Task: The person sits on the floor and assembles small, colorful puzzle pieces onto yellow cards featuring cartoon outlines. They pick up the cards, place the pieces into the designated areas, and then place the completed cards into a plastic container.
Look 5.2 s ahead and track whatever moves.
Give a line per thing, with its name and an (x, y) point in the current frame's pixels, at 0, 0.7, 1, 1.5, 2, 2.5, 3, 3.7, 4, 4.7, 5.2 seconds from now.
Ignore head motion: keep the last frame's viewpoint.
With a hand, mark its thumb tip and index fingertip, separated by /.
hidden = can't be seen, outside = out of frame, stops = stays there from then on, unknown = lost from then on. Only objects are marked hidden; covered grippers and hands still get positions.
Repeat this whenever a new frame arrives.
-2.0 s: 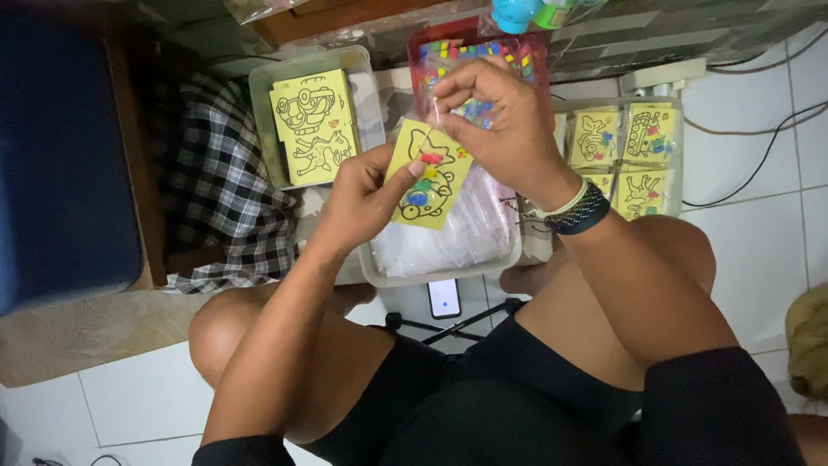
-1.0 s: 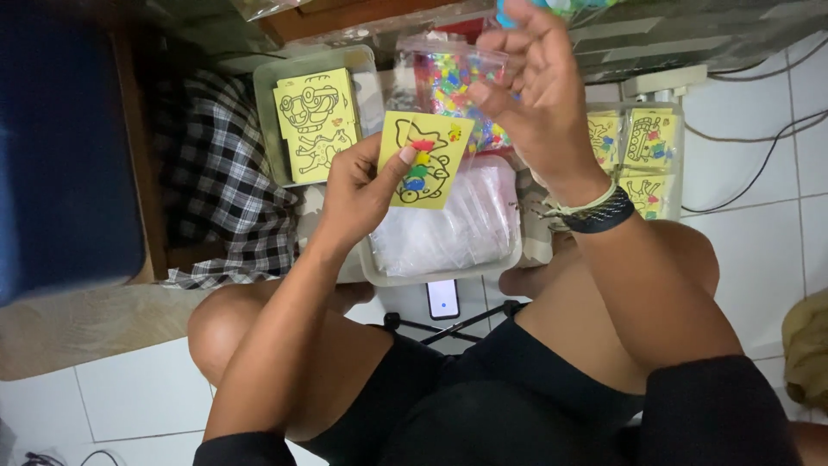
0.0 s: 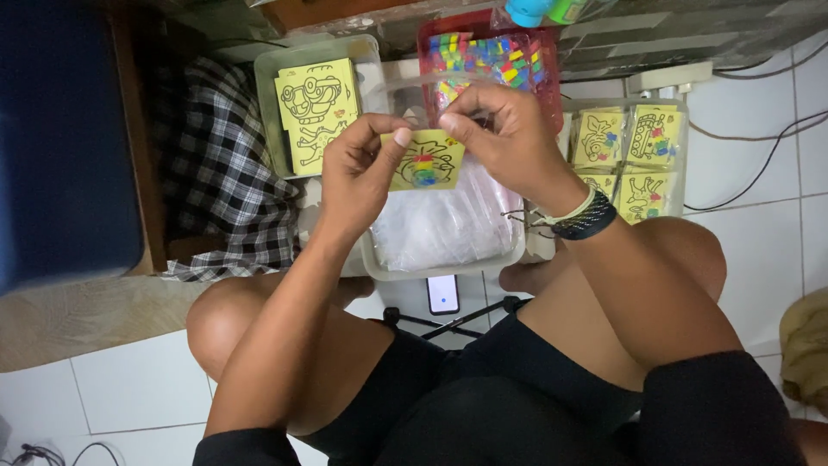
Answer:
yellow fish card packet with colorful pieces: (424, 159) (428, 162) (438, 154) (582, 133) (713, 123) (780, 145) (667, 192) (636, 191) (644, 199) stops
left hand: (405, 138)/(410, 134) (414, 156)/(409, 112) (417, 143)/(414, 108) (545, 111)/(542, 103) (679, 94)/(676, 88) (558, 177)/(565, 162) (445, 253)/(447, 222) (431, 257)/(433, 222) (433, 248)/(428, 212) (425, 239)/(425, 232) (425, 236)/(418, 212)
right hand: (448, 124)/(447, 128) (462, 107)/(454, 117) (476, 117)/(520, 16) (622, 117)/(620, 108) (732, 123)/(747, 113) (800, 134)/(803, 153) (689, 182)/(696, 182) (630, 191)/(643, 184) (736, 160)/(743, 142) (476, 234)/(462, 212) (479, 233)/(478, 205)

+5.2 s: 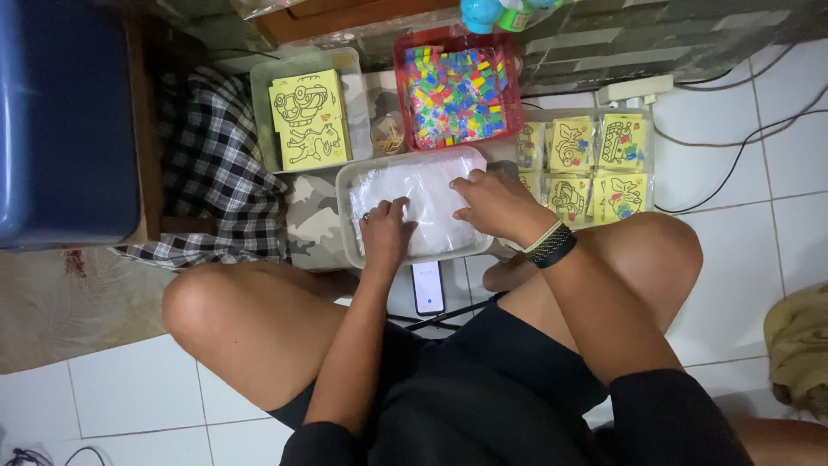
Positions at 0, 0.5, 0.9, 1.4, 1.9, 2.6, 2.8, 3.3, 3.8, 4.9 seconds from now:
yellow card with car outline: (305, 100) (305, 100) (305, 100) (305, 100) (306, 91) (386, 139) (397, 129) (466, 110) (469, 108) (458, 102)
left hand: (413, 225)/(406, 202) (389, 239)/(399, 206) (305, 177)/(300, 147) (277, 169)/(281, 153) (270, 176)/(270, 155) (367, 163)/(372, 137) (376, 154)/(374, 129) (405, 196)/(408, 174) (413, 207)/(417, 190) (417, 217)/(421, 200)
right hand: (459, 212)/(459, 187) (442, 218)/(442, 197) (449, 157)/(442, 141) (340, 117)/(328, 106) (326, 106)/(323, 98) (409, 128)/(407, 131) (447, 111)/(438, 81) (493, 100)/(492, 83) (493, 98)/(488, 77) (487, 89)/(482, 69)

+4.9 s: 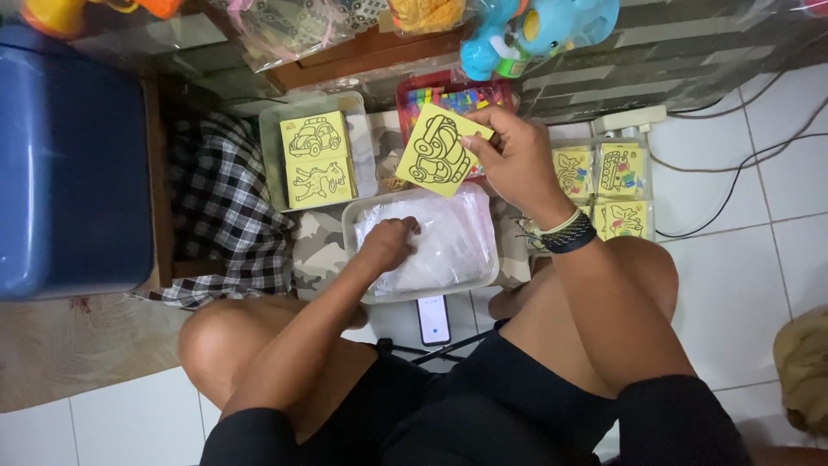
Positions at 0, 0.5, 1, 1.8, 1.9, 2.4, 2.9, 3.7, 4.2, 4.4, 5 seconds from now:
yellow card with car outline: (442, 150) (458, 137) (445, 149) (393, 185) (394, 189) (388, 197) (384, 192) (412, 115) (413, 126) (411, 135) (419, 134)
clear plastic bag: hidden (425, 239) (371, 139) (398, 181) (400, 185) (396, 187) (392, 185) (403, 189) (404, 186) stops
left hand: (410, 250)/(413, 233) (407, 248)/(416, 242) (377, 183)/(369, 170) (394, 198)/(394, 181) (391, 195)/(392, 175) (382, 169)/(389, 166) (381, 176)/(381, 169) (400, 195)/(399, 194) stops
right hand: (469, 138)/(464, 120) (485, 136)/(480, 94) (470, 140)/(467, 131) (408, 172)/(405, 171) (405, 176)/(405, 177) (405, 176)/(405, 180) (404, 173)/(404, 174) (456, 117)/(472, 103) (452, 125)/(454, 100) (449, 132)/(447, 107) (458, 125)/(449, 91)

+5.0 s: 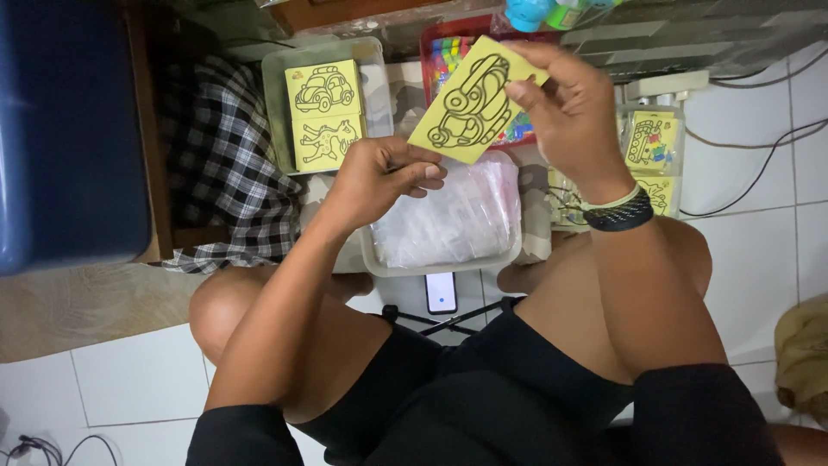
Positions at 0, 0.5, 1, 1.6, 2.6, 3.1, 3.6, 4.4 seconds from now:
yellow card with car outline: (476, 101) (445, 139) (428, 164) (417, 179) (399, 162) (331, 132) (327, 112) (332, 116)
clear plastic bag: (446, 158) (442, 148) (430, 157) (418, 169) (410, 138) (334, 104) (330, 89) (336, 94)
left hand: (433, 172)/(436, 166) (434, 173)/(432, 171) (439, 163)/(425, 171) (433, 160)/(430, 141) (391, 164)/(393, 146) (332, 128)/(327, 124) (319, 110)/(317, 94) (323, 114)/(322, 92)
right hand: (512, 92)/(509, 50) (473, 122)/(459, 89) (447, 139)/(449, 127) (439, 152)/(440, 136) (493, 91)/(490, 79) (464, 128)/(455, 93) (423, 132)/(417, 130) (423, 124)/(417, 123)

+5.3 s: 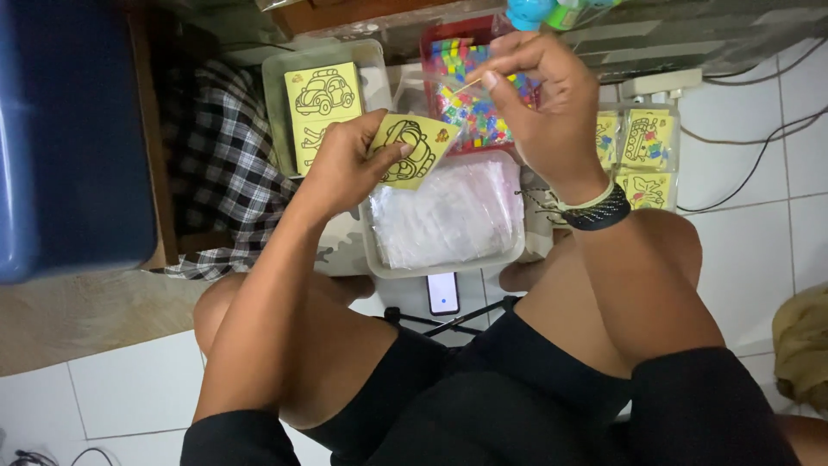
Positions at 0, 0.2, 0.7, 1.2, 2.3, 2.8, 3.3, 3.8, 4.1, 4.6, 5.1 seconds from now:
yellow card with car outline: (411, 150) (416, 153) (416, 154) (420, 151) (375, 128) (367, 123) (390, 140) (410, 151) (413, 157) (384, 142) (370, 138)
clear plastic bag: (420, 132) (425, 133) (424, 136) (424, 133) (379, 102) (369, 98) (398, 116) (418, 128) (421, 133) (392, 116) (376, 109)
thin wooden stick: (468, 84) (458, 102) (448, 107) (446, 114) (384, 87) (373, 82) (401, 103) (423, 115) (423, 133) (392, 117) (379, 113)
left hand: (404, 151)/(396, 152) (409, 153)/(404, 153) (408, 154)/(407, 149) (415, 154)/(416, 143) (374, 121)/(371, 106) (368, 116)/(362, 104) (387, 135)/(384, 129) (410, 148)/(411, 137) (413, 150)/(413, 138) (384, 131)/(380, 121) (369, 127)/(363, 121)
right hand: (486, 83)/(492, 76) (472, 101)/(474, 97) (467, 100)/(474, 91) (463, 103)/(470, 95) (515, 65)/(506, 57) (523, 68)/(524, 65) (459, 97)/(452, 68) (443, 134)/(427, 105) (443, 130)/(432, 120) (486, 81)/(481, 71) (485, 114)/(471, 109)

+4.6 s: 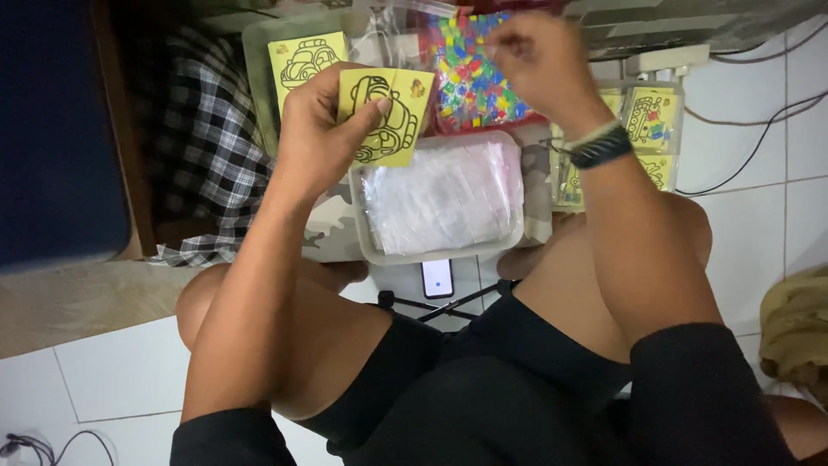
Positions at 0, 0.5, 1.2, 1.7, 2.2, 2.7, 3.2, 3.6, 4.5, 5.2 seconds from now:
yellow card with car outline: (383, 116) (368, 113) (362, 106) (357, 107) (354, 110) (352, 111) (364, 109) (400, 122) (423, 142) (420, 137)
clear plastic bag: (392, 88) (375, 80) (367, 74) (358, 73) (355, 76) (354, 77) (369, 74) (411, 98) (429, 119) (426, 110)
thin wooden stick: (392, 89) (377, 84) (370, 77) (366, 78) (362, 79) (360, 79) (372, 78) hidden hidden hidden
small strip packet of colorful pieces: hidden hidden hidden hidden hidden hidden (486, 68) (480, 43) (444, 109) (435, 109)
left hand: (383, 105)/(379, 94) (367, 100)/(360, 93) (362, 92)/(355, 85) (358, 93)/(351, 82) (354, 96)/(349, 85) (355, 99)/(348, 84) (363, 96)/(356, 89) (401, 116)/(396, 112) (421, 136)/(423, 119) (420, 129)/(420, 112)
right hand: (492, 50)/(487, 39) (489, 88)/(474, 82) (496, 65)/(496, 67) (500, 50)/(491, 41) (513, 44)/(495, 29) (510, 93)/(501, 84) (507, 63)/(502, 58) (503, 53)/(508, 40) (453, 101)/(450, 80) (452, 107)/(445, 77)

